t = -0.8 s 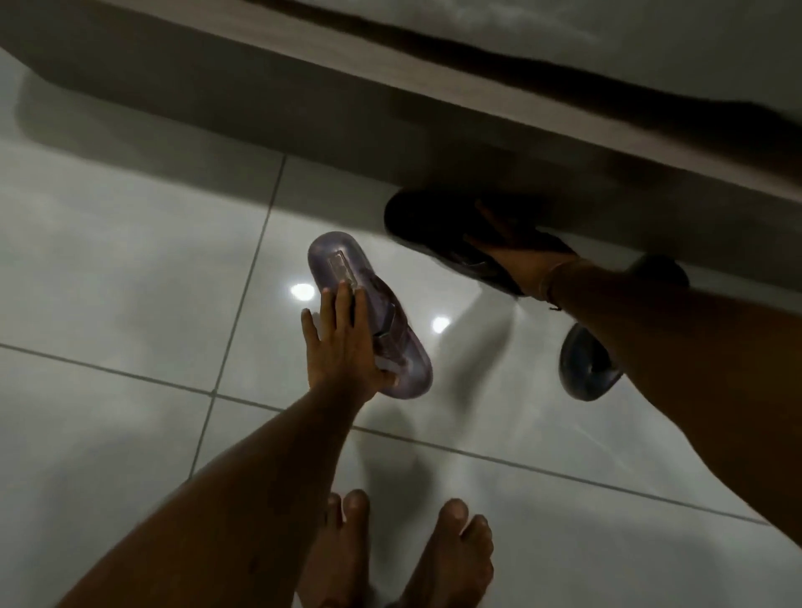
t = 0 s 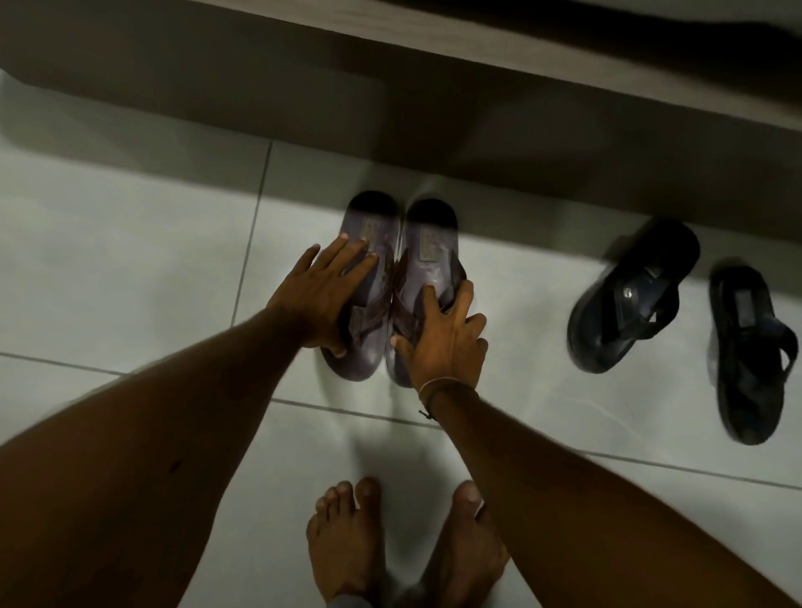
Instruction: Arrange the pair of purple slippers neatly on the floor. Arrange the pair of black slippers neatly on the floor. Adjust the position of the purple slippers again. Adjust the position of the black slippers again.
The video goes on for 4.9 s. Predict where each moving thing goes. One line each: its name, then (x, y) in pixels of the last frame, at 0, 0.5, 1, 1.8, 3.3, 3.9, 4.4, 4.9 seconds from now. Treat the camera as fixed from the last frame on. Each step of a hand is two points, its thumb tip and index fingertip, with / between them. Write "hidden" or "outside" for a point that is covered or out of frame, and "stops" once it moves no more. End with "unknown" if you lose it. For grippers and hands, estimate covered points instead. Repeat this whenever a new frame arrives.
purple slipper: (363, 286) (381, 246) (381, 246) (381, 246) (354, 312) (358, 295) stops
purple slipper: (426, 288) (444, 254) (444, 254) (444, 254) (416, 318) (423, 306) stops
black slipper: (633, 296) (633, 296) (633, 298) (662, 322) (643, 316) (643, 316) (647, 317) (649, 348)
black slipper: (751, 351) (751, 351) (758, 354) (719, 334) (716, 330) (716, 330) (708, 331) (686, 356)
left hand: (349, 359)/(368, 252) (497, 406)/(506, 280) (621, 351)/(676, 265) (668, 396)/(684, 294) (335, 378)/(339, 273) (516, 401)/(521, 277) (634, 379)/(664, 287) (647, 416)/(654, 326)
right hand: (391, 335)/(431, 285) (575, 417)/(633, 364) (776, 417)/(769, 322) (731, 381)/(766, 301) (409, 390)/(427, 298) (625, 386)/(674, 324) (736, 395)/(750, 306) (716, 426)/(731, 345)

